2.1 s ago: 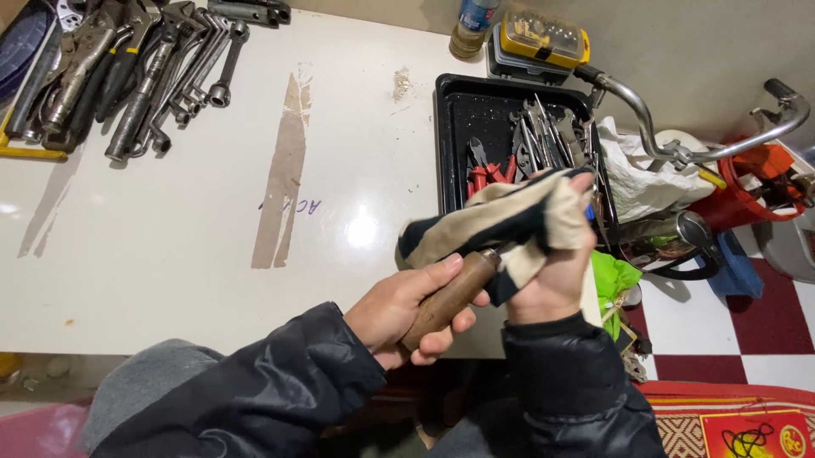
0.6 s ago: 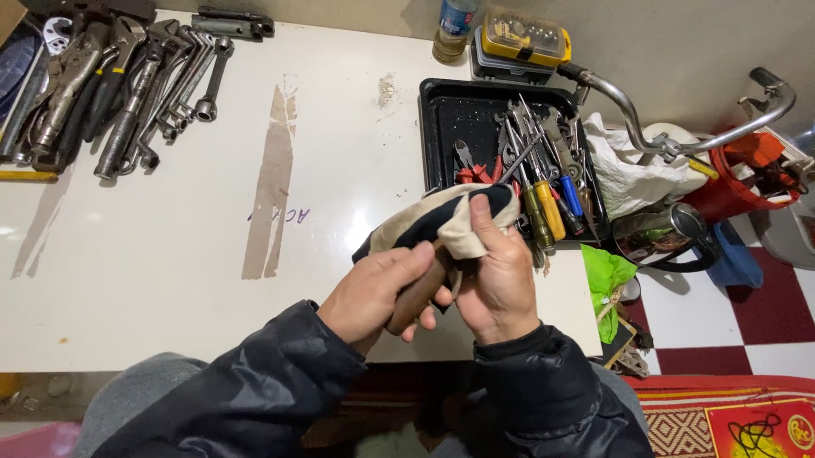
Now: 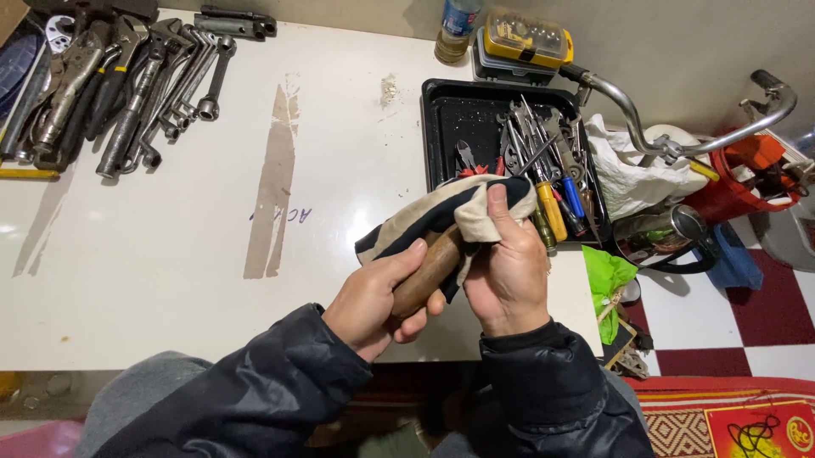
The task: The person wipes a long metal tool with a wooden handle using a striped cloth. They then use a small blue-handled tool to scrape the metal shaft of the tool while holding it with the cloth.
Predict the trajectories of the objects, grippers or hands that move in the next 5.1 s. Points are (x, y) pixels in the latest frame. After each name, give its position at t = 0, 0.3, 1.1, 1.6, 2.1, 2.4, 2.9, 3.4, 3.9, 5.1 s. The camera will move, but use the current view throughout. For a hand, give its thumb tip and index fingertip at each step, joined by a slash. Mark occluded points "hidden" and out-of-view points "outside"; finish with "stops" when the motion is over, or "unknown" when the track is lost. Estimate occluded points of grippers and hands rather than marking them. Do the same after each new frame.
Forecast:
long screwdriver with wooden handle: (458, 237) (470, 234) (489, 238) (477, 243) (496, 253) (497, 259) (485, 247) (493, 247) (468, 245) (450, 241)
black and cream striped cloth: (456, 219) (468, 211) (517, 205) (493, 211) (517, 206) (520, 210) (509, 208) (552, 210) (478, 221) (437, 240)
left hand: (422, 238)/(444, 271) (423, 242)/(446, 281) (456, 286)/(434, 252) (438, 268)/(434, 275) (437, 268)/(453, 309) (461, 308)/(448, 301) (430, 265)/(437, 295) (431, 277)/(448, 293) (429, 256)/(449, 286) (432, 259)/(435, 294)
right hand: (502, 188)/(483, 182) (525, 181)/(499, 175) (596, 165)/(563, 159) (552, 188)/(527, 176) (613, 170)/(574, 154) (610, 172)/(571, 156) (597, 167)/(550, 158) (631, 183)/(596, 163) (544, 198)/(529, 172) (470, 206)/(445, 217)

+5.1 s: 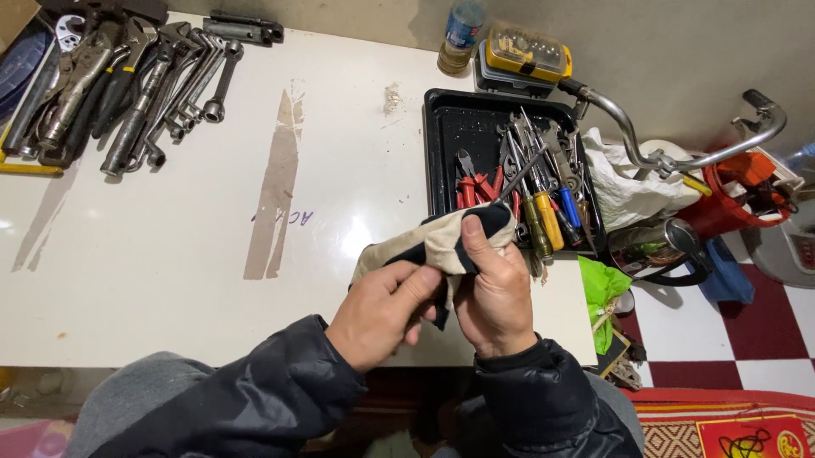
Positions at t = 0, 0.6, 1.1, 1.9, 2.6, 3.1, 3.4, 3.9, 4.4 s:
long screwdriver with wooden handle: (453, 247) (473, 250) (481, 235) (456, 232) (446, 230) (474, 246) (479, 250) (456, 239) (475, 251)
black and cream striped cloth: (441, 246) (473, 228) (498, 204) (456, 210) (441, 217) (505, 199) (507, 202) (474, 213) (510, 200)
left hand: (436, 264)/(438, 299) (440, 243)/(442, 313) (464, 267)/(455, 293) (445, 269)/(419, 263) (422, 227)/(435, 271) (443, 256)/(457, 297) (451, 259)/(457, 303) (447, 254)/(447, 279) (454, 275)/(458, 290)
right hand: (474, 213)/(449, 224) (524, 197)/(507, 188) (544, 167)/(533, 156) (502, 170)/(487, 172) (489, 210)/(467, 221) (560, 171)/(553, 148) (578, 165)/(557, 153) (513, 187)/(491, 171) (579, 160)/(540, 152)

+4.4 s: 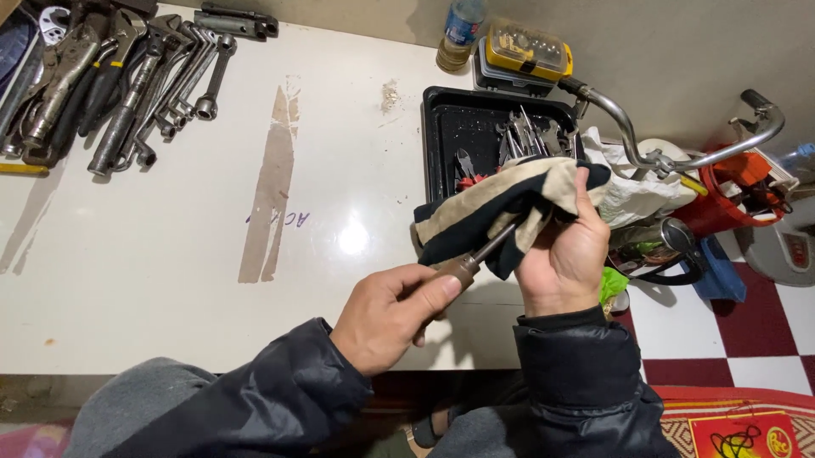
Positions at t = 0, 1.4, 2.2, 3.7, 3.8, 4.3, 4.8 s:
long screwdriver with wooden handle: (476, 258) (465, 246) (480, 263) (457, 248) (468, 242) (462, 232) (466, 247)
black and cream striped cloth: (512, 206) (483, 218) (512, 212) (451, 230) (457, 229) (451, 226) (460, 226)
left hand: (455, 283)/(459, 297) (446, 262)/(451, 282) (450, 274)/(454, 308) (432, 249)/(442, 300) (435, 254)/(442, 302) (445, 271)/(445, 258) (451, 275)/(451, 296)
right hand: (583, 167)/(543, 157) (543, 197)/(516, 181) (589, 173)/(568, 164) (488, 213)/(465, 192) (514, 210)/(475, 195) (534, 203)/(473, 190) (508, 195)/(491, 173)

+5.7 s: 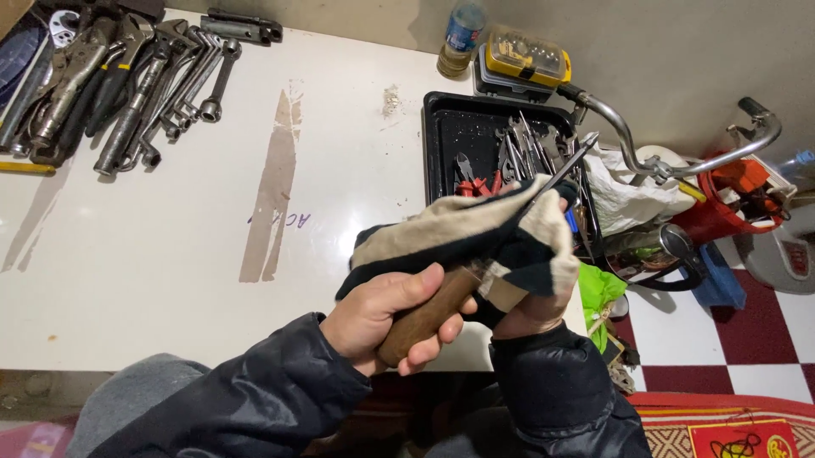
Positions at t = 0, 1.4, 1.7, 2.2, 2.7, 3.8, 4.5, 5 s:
long screwdriver with wooden handle: (484, 261) (459, 245) (456, 249) (495, 270) (481, 261) (487, 255) (474, 252) (473, 257)
black and cream striped cloth: (474, 239) (443, 238) (436, 243) (552, 216) (519, 218) (538, 211) (513, 226) (513, 229)
left hand: (436, 266)/(474, 309) (431, 245)/(463, 280) (452, 264)/(430, 279) (446, 292)/(441, 330) (438, 275)/(443, 329) (447, 286)/(433, 317) (448, 298)/(435, 284) (443, 284)/(433, 312)
right hand: (546, 229)/(523, 192) (482, 214)/(466, 185) (460, 217)/(457, 198) (647, 179)/(603, 162) (580, 196)/(563, 171) (598, 182)/(587, 164) (548, 200)/(526, 185) (545, 201)/(523, 187)

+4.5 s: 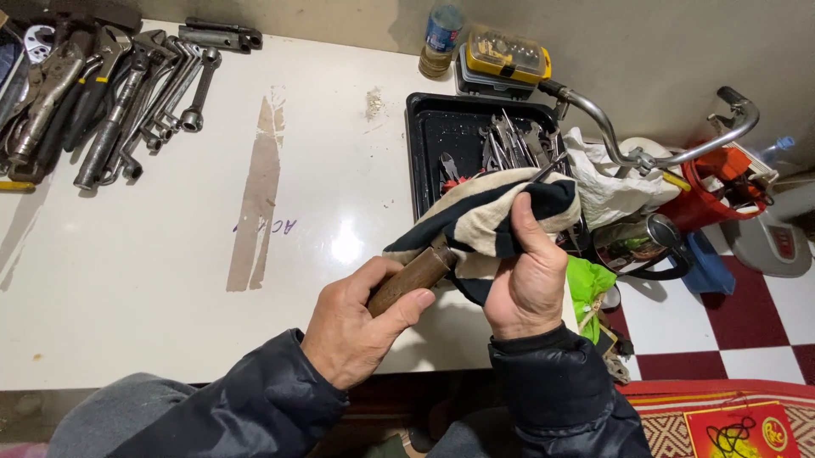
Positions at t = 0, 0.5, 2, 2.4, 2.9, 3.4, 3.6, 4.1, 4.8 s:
long screwdriver with wooden handle: (452, 251) (452, 255) (452, 262) (446, 264) (439, 266) (440, 271) (442, 272) (437, 284) (415, 298)
black and cream striped cloth: (490, 223) (489, 225) (484, 228) (479, 229) (469, 230) (469, 231) (469, 231) (459, 238) (433, 249)
left hand: (427, 297)/(416, 284) (423, 283)/(415, 312) (433, 292)/(425, 304) (436, 300)/(432, 291) (436, 298)/(429, 287) (439, 301)/(438, 303) (440, 303)/(436, 317) (442, 296)/(441, 312) (432, 298)/(442, 297)
right hand: (522, 196)/(501, 181) (519, 196)/(498, 184) (513, 200)/(498, 184) (507, 205)/(505, 184) (495, 211)/(490, 193) (495, 210)/(485, 192) (496, 209)/(489, 187) (478, 219)/(475, 196) (446, 234)/(442, 217)

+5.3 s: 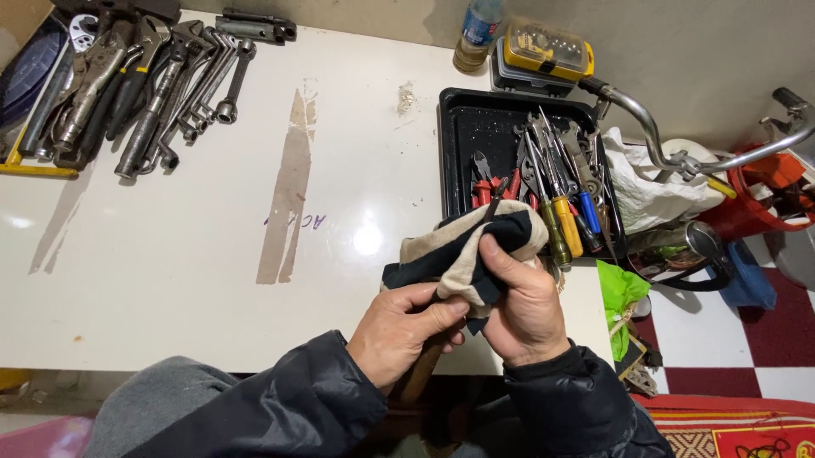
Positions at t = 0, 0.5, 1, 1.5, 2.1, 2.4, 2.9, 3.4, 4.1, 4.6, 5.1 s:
long screwdriver with wooden handle: (448, 305) (417, 301) (412, 287) (403, 298) (400, 305) (406, 299) (408, 298) (385, 293) stops
black and cream striped cloth: (467, 256) (433, 256) (418, 267) (413, 278) (412, 278) (416, 278) (411, 270) (404, 275) (404, 276) (399, 273) (391, 268)
small blue-handled tool: (583, 193) (583, 193) (583, 193) (583, 193) (583, 193) (583, 193) (589, 189) (581, 192) (578, 171) (440, 244) (424, 242)
left hand: (464, 303)/(474, 306) (438, 287)/(404, 252) (407, 262)/(422, 290) (407, 281)/(410, 306) (412, 284)/(391, 291) (413, 279)/(391, 286) (416, 290)/(397, 287) (391, 288)/(374, 288) (393, 294)/(378, 293) (394, 291)/(382, 290) (395, 292)/(384, 290)
right hand: (483, 240)/(478, 224) (468, 239)/(417, 237) (414, 272)/(415, 269) (411, 288)/(417, 278) (502, 257)/(502, 242) (601, 230)/(605, 232) (591, 210)/(604, 213) (580, 208)/(597, 219) (586, 191)/(592, 178) (438, 254)/(435, 249) (426, 255)/(423, 245)

